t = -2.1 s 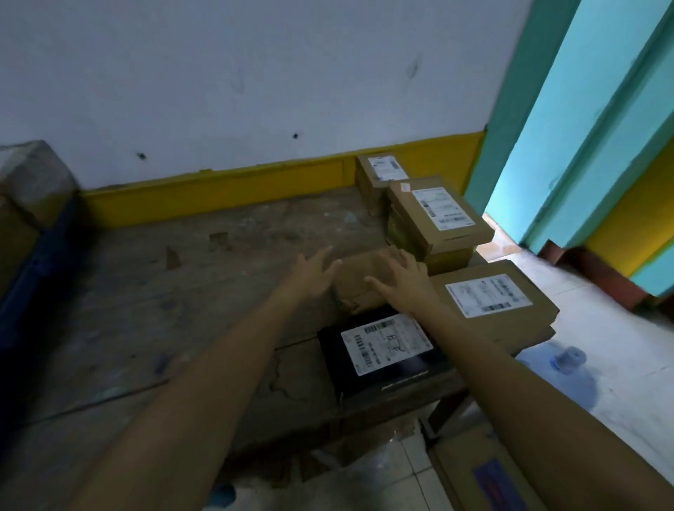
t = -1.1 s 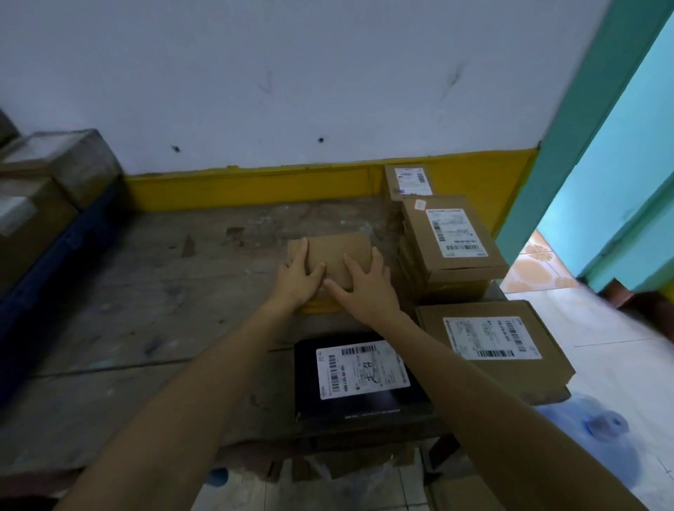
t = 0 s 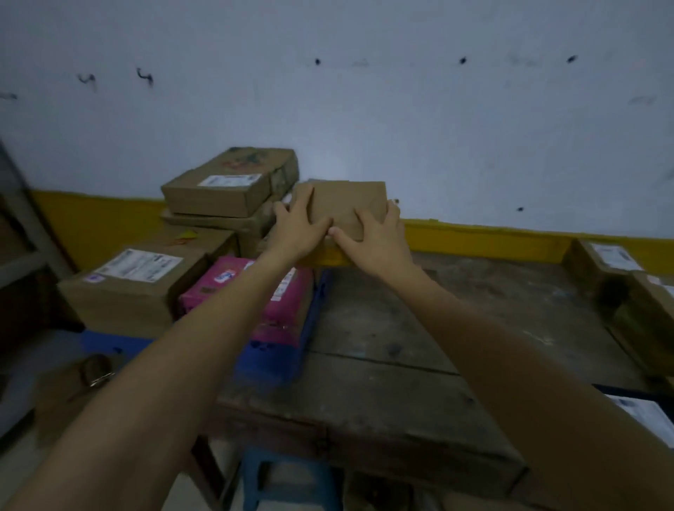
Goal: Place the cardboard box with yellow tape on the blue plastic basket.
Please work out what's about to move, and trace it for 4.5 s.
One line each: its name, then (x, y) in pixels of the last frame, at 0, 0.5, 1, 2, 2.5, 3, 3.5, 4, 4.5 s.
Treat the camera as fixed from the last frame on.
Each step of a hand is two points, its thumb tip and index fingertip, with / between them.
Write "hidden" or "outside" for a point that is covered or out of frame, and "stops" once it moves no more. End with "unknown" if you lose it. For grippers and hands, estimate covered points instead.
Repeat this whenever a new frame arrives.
cardboard box with yellow tape: (342, 217) (215, 208) (182, 212) (179, 213) (177, 217) (185, 220) (170, 216) (174, 220) (181, 219)
left hand: (329, 212)/(309, 183) (199, 198)/(180, 185) (165, 204)/(160, 193) (164, 203)/(164, 193) (163, 204)/(165, 197) (169, 205)/(172, 201) (152, 244)/(146, 188) (149, 256)/(143, 196) (172, 211)/(151, 165)
right hand: (332, 224)/(359, 203) (197, 206)/(229, 197) (160, 211)/(192, 205) (158, 212)/(192, 209) (158, 213)/(192, 209) (167, 218)/(199, 211) (159, 246)/(200, 202) (167, 259)/(197, 200) (195, 246)/(234, 199)

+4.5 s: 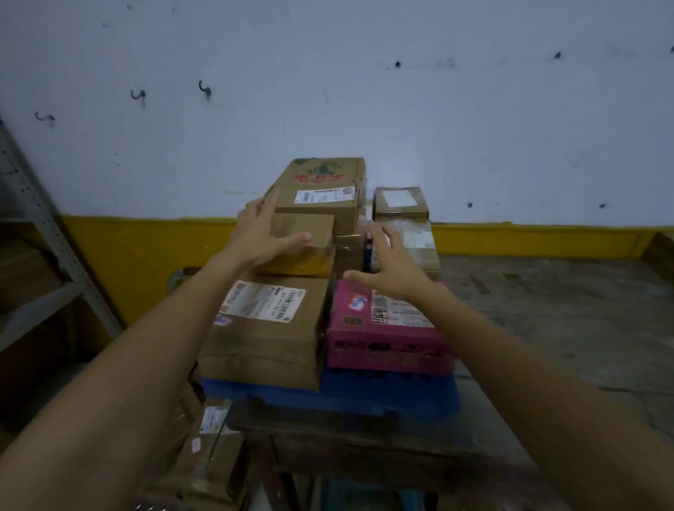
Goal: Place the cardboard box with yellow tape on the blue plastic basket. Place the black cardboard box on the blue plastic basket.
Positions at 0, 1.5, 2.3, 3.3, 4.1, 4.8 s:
black cardboard box: hidden outside outside (473, 257) (263, 288) (286, 281)
left hand: (311, 235)/(275, 185) outside outside (530, 263)/(477, 235) (235, 278)/(224, 266) (239, 265)/(240, 257)
right hand: (342, 272)/(370, 216) outside outside (582, 287)/(597, 232) (275, 297)/(312, 266) (288, 343)/(316, 263)

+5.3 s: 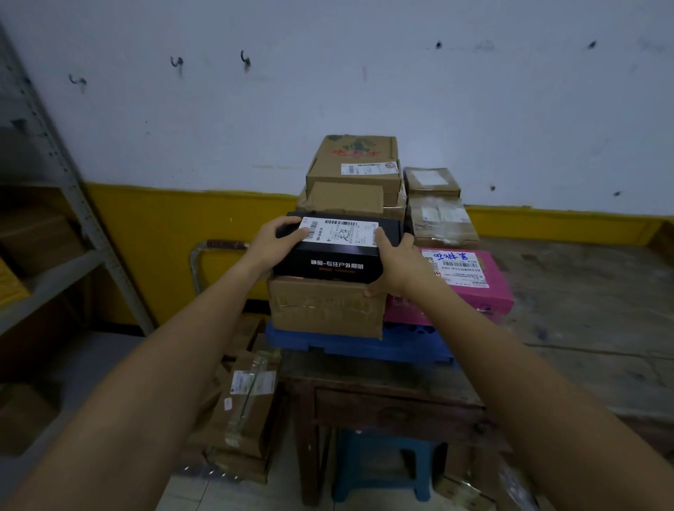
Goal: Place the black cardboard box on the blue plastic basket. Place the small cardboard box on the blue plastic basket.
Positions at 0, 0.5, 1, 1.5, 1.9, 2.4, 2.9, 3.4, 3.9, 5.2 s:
small cardboard box: outside outside outside outside outside outside outside outside outside (460, 134)
left hand: (308, 226)/(302, 218) (311, 198)/(300, 183) (476, 195)/(457, 181) (666, 232)/(635, 216) outside outside outside outside outside (461, 126)/(449, 110)
right hand: (364, 290)/(380, 222) (370, 262)/(398, 211) (514, 262)/(525, 212) outside outside outside outside outside outside (471, 135)/(478, 114)

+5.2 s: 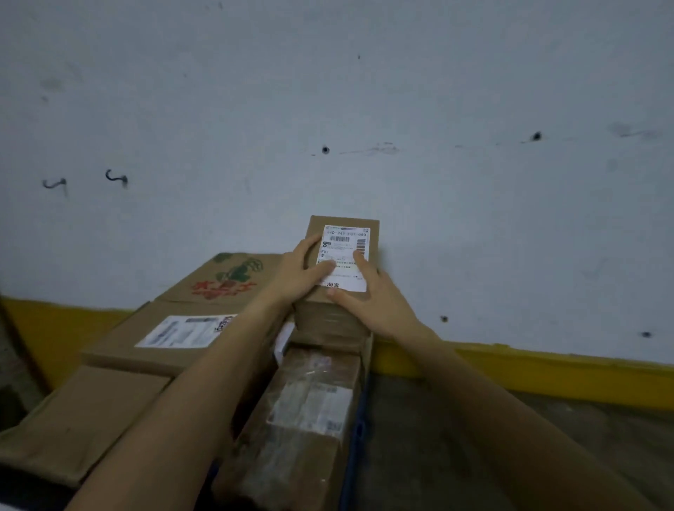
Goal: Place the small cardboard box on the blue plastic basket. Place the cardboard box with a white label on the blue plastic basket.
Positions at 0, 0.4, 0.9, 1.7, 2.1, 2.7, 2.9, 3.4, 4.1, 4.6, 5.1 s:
small cardboard box: (339, 269) (336, 289) stops
flat cardboard box with white label and small red sticker: outside outside outside outside outside outside outside outside outside outside (371, 457)
left hand: (331, 262)/(321, 235) (328, 272)/(326, 264) (326, 268)/(326, 266) (589, 400)/(559, 352) outside outside outside outside outside outside (362, 484)/(329, 427)
right hand: (328, 284)/(356, 244) (319, 281)/(347, 261) (324, 281)/(349, 259) (657, 498)/(614, 416) outside outside outside outside outside outside outside/(414, 466)

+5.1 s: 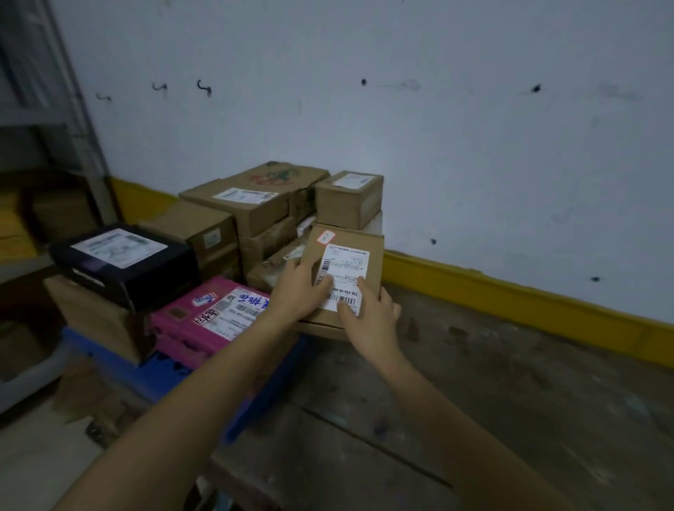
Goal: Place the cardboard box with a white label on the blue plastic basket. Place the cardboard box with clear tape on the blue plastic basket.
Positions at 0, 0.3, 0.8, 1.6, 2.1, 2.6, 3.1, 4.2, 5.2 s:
flat cardboard box with white label and small red sticker: (341, 279) (312, 248) (297, 251) (300, 248) (287, 261) stops
left hand: (329, 272)/(318, 248) (305, 243)/(303, 223) (295, 247)/(299, 227) (300, 245)/(300, 229) (324, 236)/(324, 224) (519, 331)/(508, 297) outside outside outside/(668, 368)
right hand: (342, 297)/(360, 271) (307, 260)/(330, 243) (290, 259)/(315, 250) (298, 256)/(322, 247) (328, 274)/(350, 251) (513, 404)/(525, 362) outside outside outside

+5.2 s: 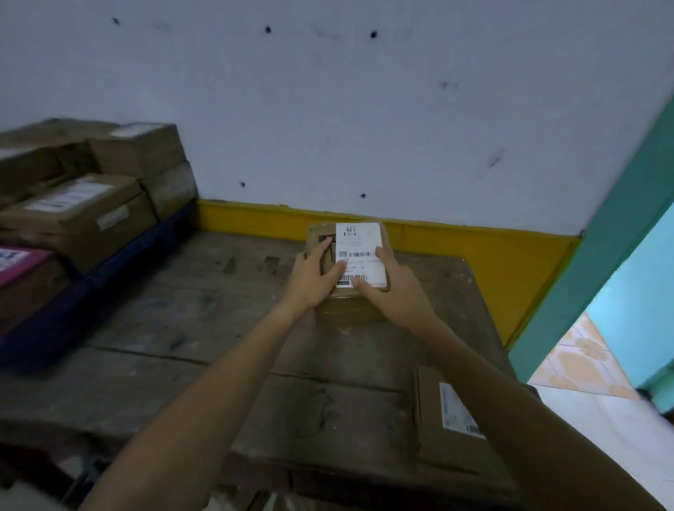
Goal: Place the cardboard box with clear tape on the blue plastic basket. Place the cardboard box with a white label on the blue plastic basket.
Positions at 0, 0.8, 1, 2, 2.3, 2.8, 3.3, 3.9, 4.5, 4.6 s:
cardboard box with clear tape: (350, 266) (160, 201) (117, 170) (77, 164) (79, 164) (65, 162) (69, 166) (69, 166) (69, 166) hidden
left hand: (343, 259)/(327, 235) (97, 190)/(87, 159) (61, 159)/(48, 128) (22, 140)/(35, 135) (30, 139)/(45, 137) (27, 137)/(39, 146) (13, 129)/(21, 120) (139, 225)/(143, 213) (261, 256)/(263, 246) (290, 273)/(292, 262)
right hand: (351, 277)/(377, 244) (109, 205)/(157, 170) (74, 173)/(117, 139) (15, 144)/(62, 136) (24, 146)/(68, 139) (18, 142)/(75, 132) (49, 166)/(92, 144) (173, 277)/(194, 242) (271, 315)/(290, 278) (300, 330)/(319, 292)

